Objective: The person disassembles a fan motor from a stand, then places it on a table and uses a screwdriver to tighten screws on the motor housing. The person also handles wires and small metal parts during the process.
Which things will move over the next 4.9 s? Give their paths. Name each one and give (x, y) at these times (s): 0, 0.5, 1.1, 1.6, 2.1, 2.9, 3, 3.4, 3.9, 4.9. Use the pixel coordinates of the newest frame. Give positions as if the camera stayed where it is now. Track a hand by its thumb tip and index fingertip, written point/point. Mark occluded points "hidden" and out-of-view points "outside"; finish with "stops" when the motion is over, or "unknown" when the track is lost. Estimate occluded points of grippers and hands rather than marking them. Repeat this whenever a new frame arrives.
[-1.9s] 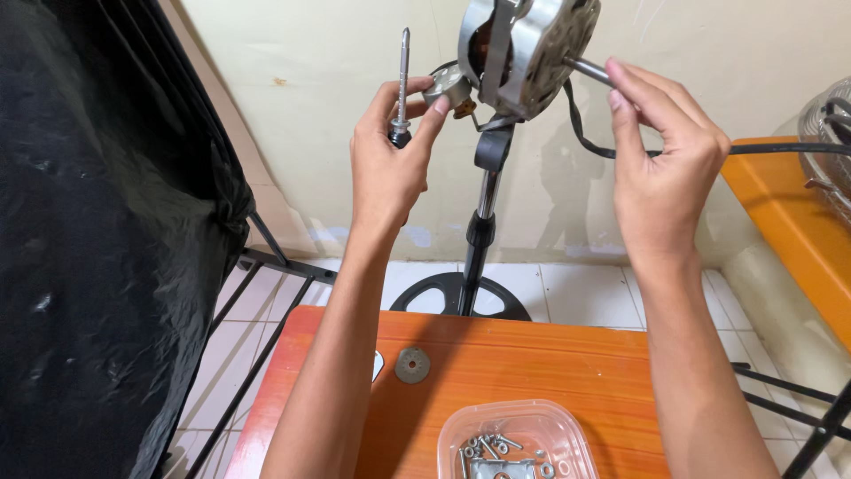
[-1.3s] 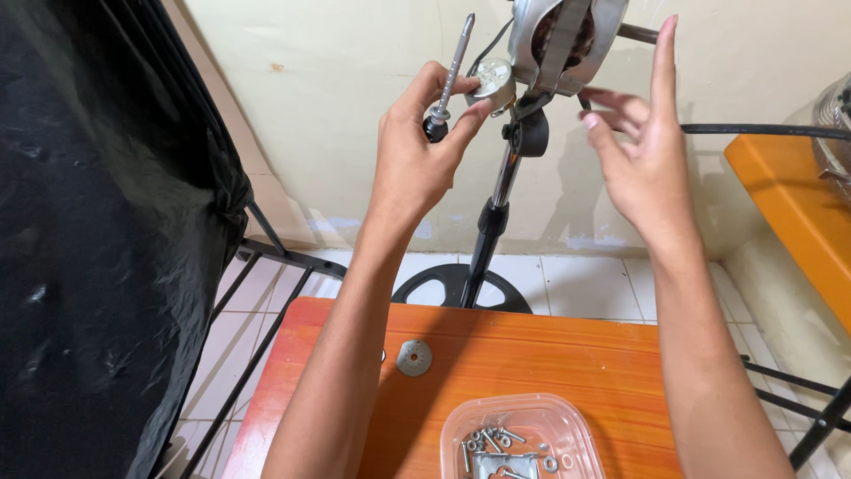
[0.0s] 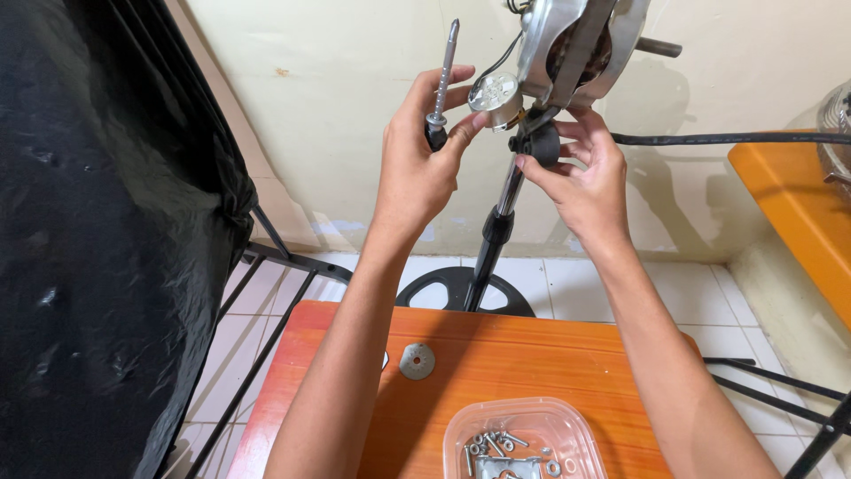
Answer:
silver fan motor assembly: (580, 51) (571, 51) (570, 52) (563, 44) (563, 44) (559, 34) (555, 35) (562, 29) (592, 24) (576, 29)
red and black screwdriver: (436, 129) (460, 135) (447, 131) (455, 132) (440, 129) (489, 154) (501, 157) (485, 149) (540, 25) (518, 54)
left hand: (488, 112)/(473, 62) (513, 115)/(506, 69) (500, 101)/(496, 61) (526, 128)/(499, 99) (494, 99)/(485, 67) (552, 150)/(526, 120) (551, 154)/(543, 121) (528, 125)/(540, 91) (623, 43)/outside (588, 84)/outside
right hand: (521, 162)/(562, 100) (518, 165)/(549, 105) (519, 168)/(547, 105) (513, 167)/(538, 108) (520, 168)/(543, 106) (526, 168)/(538, 135) (538, 153)/(552, 114) (525, 143)/(640, 58) (529, 158)/(562, 115) (538, 149)/(580, 137)

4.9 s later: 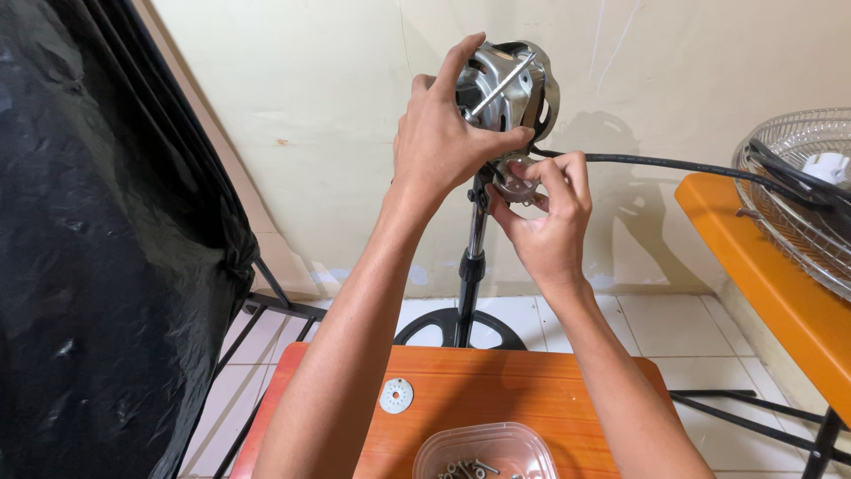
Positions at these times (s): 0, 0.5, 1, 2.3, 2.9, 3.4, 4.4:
silver fan motor assembly: (507, 98) (494, 102) (486, 102) (496, 103) (498, 98) (493, 96) (505, 92)
red and black screwdriver: (464, 118) (452, 125) (443, 157) (408, 186) (406, 185) (402, 185) (410, 194)
left hand: (523, 138)/(478, 30) (521, 148)/(466, 40) (502, 160)/(409, 78) (449, 157)/(433, 136) (450, 159)/(437, 137) (445, 154)/(433, 132) (436, 179)/(440, 176)
right hand: (491, 190)/(520, 180) (461, 206)/(485, 176) (494, 192)/(516, 164) (480, 209)/(500, 159) (482, 204)/(494, 167) (490, 198)/(489, 164) (501, 196)/(504, 167)

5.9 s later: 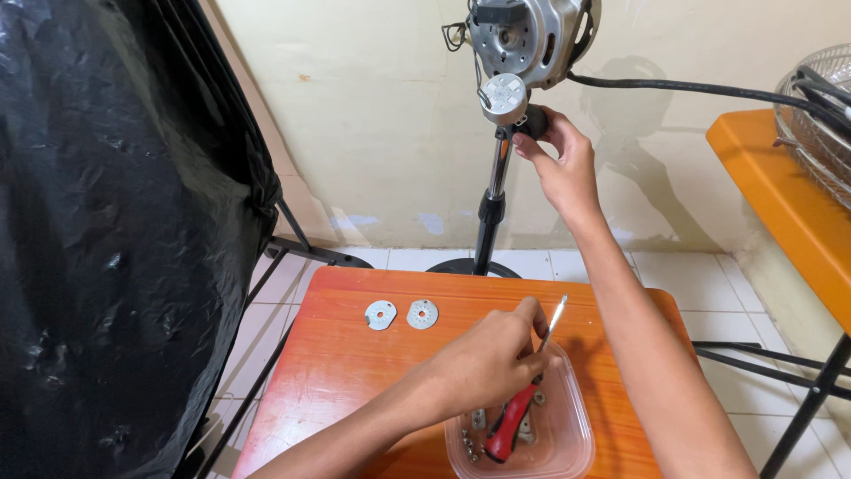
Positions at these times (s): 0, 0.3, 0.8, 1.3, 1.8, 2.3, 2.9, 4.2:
left hand: (559, 358)/(537, 333) (538, 364)/(534, 337) (534, 266)/(527, 266) (514, 157)/(486, 120) (511, 147)/(499, 155) (506, 153)/(497, 138) (510, 160)/(501, 162) (535, 124)/(532, 101)
right hand: (517, 139)/(527, 111) (517, 140)/(525, 112) (518, 141)/(525, 114) (517, 141)/(525, 115) (516, 137)/(525, 108) (511, 138)/(525, 112) (521, 147)/(526, 120) (509, 174)/(511, 146)

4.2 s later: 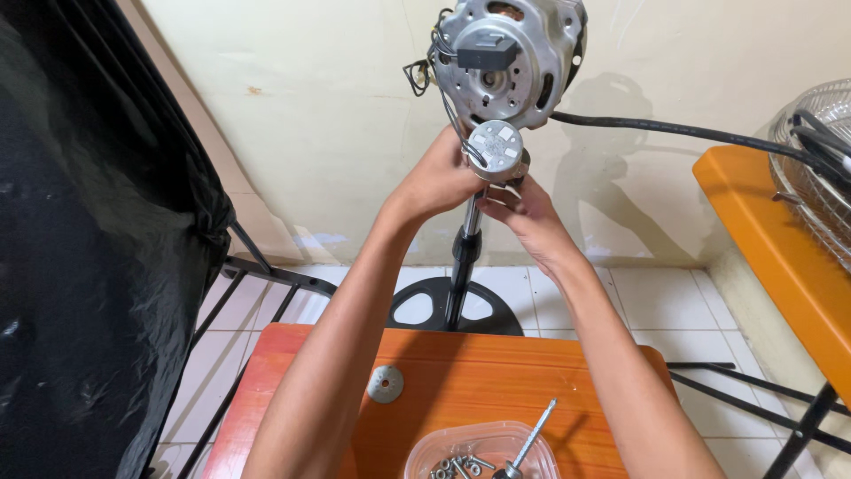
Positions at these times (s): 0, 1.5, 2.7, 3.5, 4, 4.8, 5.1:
silver fan motor assembly: (507, 61) (495, 93) (498, 89) (493, 82) (501, 75) (506, 75) (537, 13)
left hand: (517, 168)/(513, 138) (514, 186)/(510, 170) (508, 193)/(504, 180) (512, 181)/(502, 172) (514, 175)/(508, 157) (532, 172)/(524, 124) (534, 143)/(528, 105)
right hand: (488, 208)/(491, 177) (458, 212)/(453, 220) (462, 226)/(457, 229) (457, 219)/(454, 226) (453, 214)/(452, 228) (453, 220)/(457, 237) (452, 213)/(472, 228)

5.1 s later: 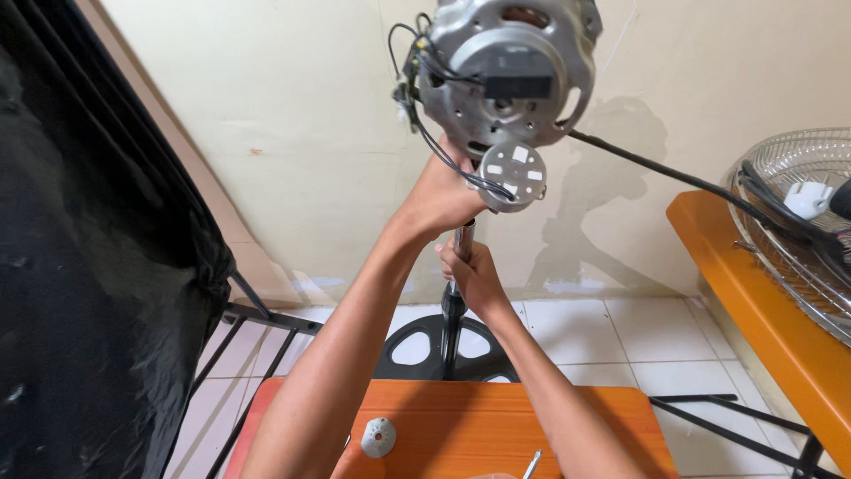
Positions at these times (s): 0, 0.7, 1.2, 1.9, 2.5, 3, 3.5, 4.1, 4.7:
silver fan motor assembly: (508, 73) (548, 131) (596, 217) (579, 330) (590, 399) (584, 399) (571, 413) (555, 432) outside
left hand: (513, 189)/(507, 153) (529, 239)/(526, 223) (538, 282)/(524, 247) (507, 369)/(495, 325) (495, 458)/(421, 314) outside/(443, 477) outside/(374, 469) outside/(443, 415) outside/(556, 442)
right hand: (442, 251)/(462, 265) (510, 272)/(501, 259) (686, 193)/(612, 210) (675, 315)/(596, 295) (703, 394)/(584, 336) (695, 410)/(577, 349) (647, 409)/(569, 368) (619, 427)/(560, 401) outside/(606, 470)

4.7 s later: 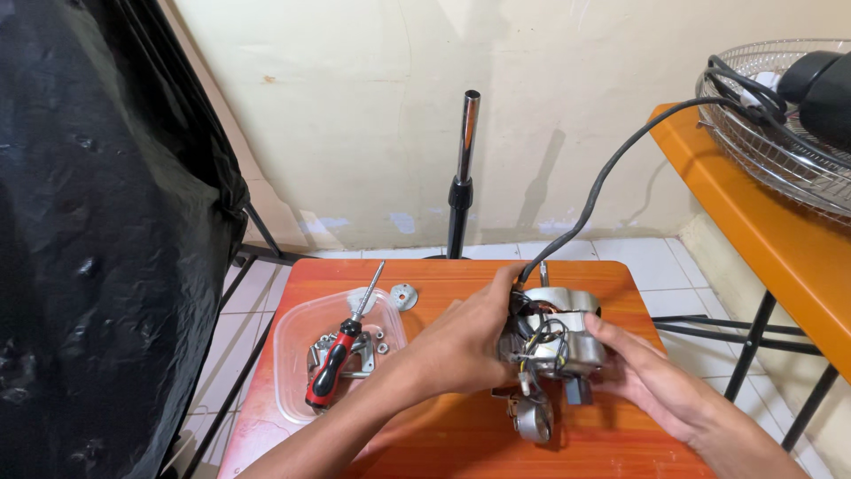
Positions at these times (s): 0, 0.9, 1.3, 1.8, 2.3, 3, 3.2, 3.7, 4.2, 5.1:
silver fan motor assembly: (553, 338) (544, 332) (562, 321) (569, 334) (561, 329) (581, 358) (580, 355) (585, 343) (610, 347) (592, 339)
left hand: (522, 375)/(522, 268) (537, 277)/(515, 267) (574, 344)/(531, 253) (581, 368)/(524, 247) (554, 356)/(520, 248) (572, 337)/(536, 279) (559, 336)/(537, 298) (566, 355)/(514, 264) (580, 358)/(581, 292) (564, 383)/(557, 317)
right hand: (598, 323)/(567, 329) (573, 282)/(558, 289) (611, 275)/(560, 276) (604, 368)/(594, 279) (594, 342)/(603, 278) (623, 321)/(587, 301) (626, 338)/(589, 301) (630, 307)/(592, 290) (643, 282)/(613, 283) (609, 345)/(594, 285)

